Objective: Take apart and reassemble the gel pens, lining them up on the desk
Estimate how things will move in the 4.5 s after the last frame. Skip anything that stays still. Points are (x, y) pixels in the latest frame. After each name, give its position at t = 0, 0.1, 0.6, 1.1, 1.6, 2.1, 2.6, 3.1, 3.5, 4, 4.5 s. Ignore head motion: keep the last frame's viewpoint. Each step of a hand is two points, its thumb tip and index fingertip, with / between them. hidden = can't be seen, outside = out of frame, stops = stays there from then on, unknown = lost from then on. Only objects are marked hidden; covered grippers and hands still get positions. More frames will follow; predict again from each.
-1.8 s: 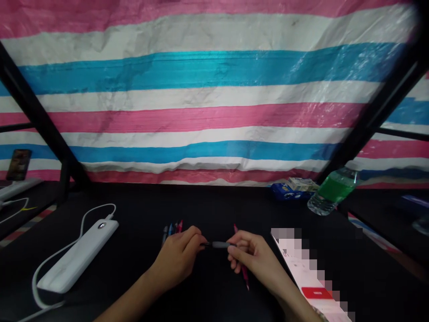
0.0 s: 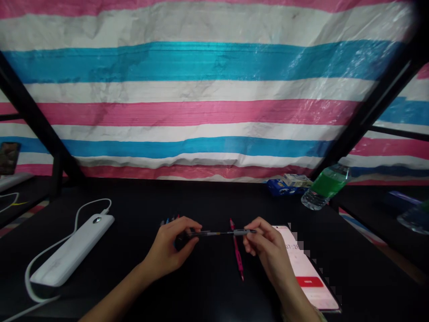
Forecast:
gray gel pen: (220, 233) (218, 234) (213, 238) (214, 240) (214, 241) (214, 243) (213, 244) (212, 250) (214, 266) (202, 230) (201, 229)
left hand: (196, 237)/(201, 229) (198, 239)/(203, 232) (200, 241)/(207, 238) (201, 242)/(207, 240) (201, 242)/(205, 238) (202, 244)/(206, 242) (201, 243)/(204, 243) (194, 247)/(203, 258) (195, 280)/(199, 294) (189, 234)/(188, 250) (187, 233)/(189, 249)
right hand: (246, 232)/(249, 232) (238, 235)/(241, 233) (232, 238)/(228, 236) (232, 239)/(230, 245) (229, 243)/(228, 236) (235, 238)/(235, 251) (227, 244)/(229, 249) (226, 239)/(236, 264) (223, 248)/(238, 277) (284, 244)/(308, 254) (282, 246)/(303, 255)

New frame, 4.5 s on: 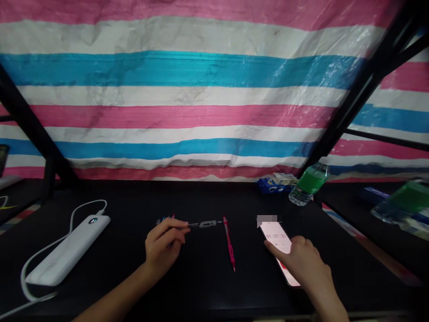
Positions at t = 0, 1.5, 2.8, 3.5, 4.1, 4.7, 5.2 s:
gray gel pen: (196, 224) (190, 236) (181, 233) (175, 240) (176, 230) (177, 218) (177, 218)
pink gel pen: (229, 244) (229, 244) (229, 244) (229, 246) (212, 224) (206, 238) (205, 228)
left hand: (182, 229)/(184, 243) (189, 218)/(185, 204) (182, 211)/(177, 202) (180, 221)/(182, 210) (205, 234)/(211, 218) (196, 240)/(194, 242) (192, 230)/(190, 237)
right hand: (271, 239)/(289, 247) (204, 236)/(200, 236) (216, 225)/(212, 231) (222, 224)/(231, 236) (218, 230)/(217, 232) (221, 238)/(216, 243) (215, 228)/(213, 228)

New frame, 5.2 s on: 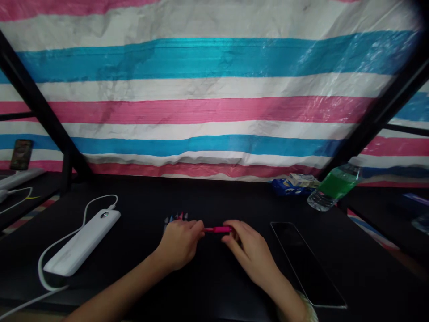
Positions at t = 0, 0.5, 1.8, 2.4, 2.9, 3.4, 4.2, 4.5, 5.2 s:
pink gel pen: (214, 230) (215, 232) (216, 232) (223, 221) (234, 217) (235, 220) (220, 224) (218, 226) (216, 221)
left hand: (201, 232)/(198, 238) (200, 233)/(198, 239) (201, 234)/(199, 238) (196, 226)/(201, 225) (196, 219)/(196, 217) (197, 221)/(198, 219) (204, 230)/(206, 227) (204, 230)/(205, 226) (201, 224)/(201, 222)
right hand: (226, 231)/(223, 231) (229, 228)/(226, 242) (228, 227)/(226, 234) (243, 224)/(244, 228) (252, 222)/(255, 224) (252, 223)/(255, 226) (233, 228)/(230, 223) (232, 225)/(231, 243) (232, 227)/(234, 222)

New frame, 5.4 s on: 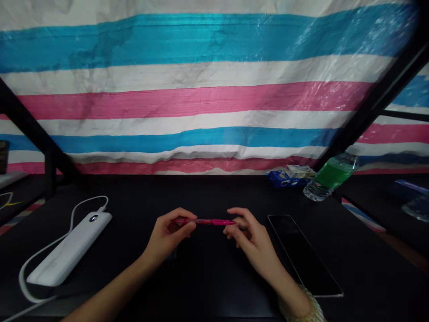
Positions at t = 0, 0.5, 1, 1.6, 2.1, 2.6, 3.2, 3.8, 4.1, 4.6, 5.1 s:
pink gel pen: (208, 222) (207, 228) (208, 233) (198, 226) (194, 243) (193, 245) (189, 242) (188, 234) (183, 240) (189, 238) (223, 245)
left hand: (195, 223)/(196, 220) (194, 224)/(195, 222) (189, 229)/(196, 236) (190, 220)/(180, 193) (196, 223)/(193, 201) (197, 223)/(194, 205) (194, 218)/(191, 204) (193, 217)/(195, 203) (184, 219)/(187, 204) (184, 258)/(190, 223) (228, 276)/(226, 232)
right hand: (228, 224)/(226, 218) (226, 230)/(235, 248) (227, 224)/(239, 248) (216, 231)/(205, 251) (221, 224)/(213, 227) (220, 226)/(213, 227) (219, 227)/(213, 227) (221, 226)/(215, 225) (221, 227)/(215, 226) (207, 253)/(199, 229) (224, 282)/(220, 245)

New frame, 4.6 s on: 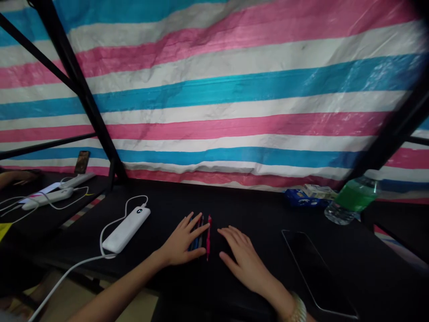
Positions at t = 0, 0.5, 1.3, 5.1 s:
pink gel pen: (208, 238) (238, 249) (238, 253) (239, 260)
left hand: (205, 253)/(210, 226) (241, 274)/(241, 238) (230, 279)/(221, 221) (204, 270)/(214, 270)
right hand: (223, 251)/(218, 231) (237, 280)/(235, 249) (242, 266)/(243, 240) outside

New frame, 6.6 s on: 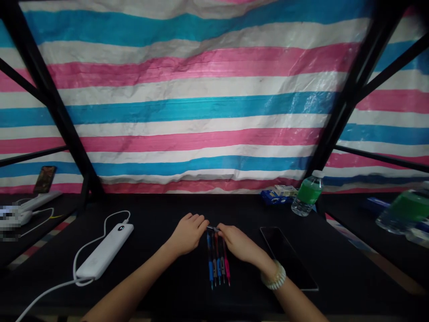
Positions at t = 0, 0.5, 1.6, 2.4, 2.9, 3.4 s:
gray gel pen: (210, 227) (211, 240) (211, 239) (209, 234) (209, 234) (211, 231)
left hand: (203, 229)/(208, 225) (205, 241)/(202, 244) (204, 240)/(202, 243) (202, 236)/(202, 235) (202, 236)/(202, 235) (197, 235)/(200, 234)
right hand: (219, 231)/(220, 240) (220, 241)/(217, 245) (218, 238)/(214, 241) (218, 234)/(219, 235) (220, 231)/(221, 239) (220, 232)/(220, 231)

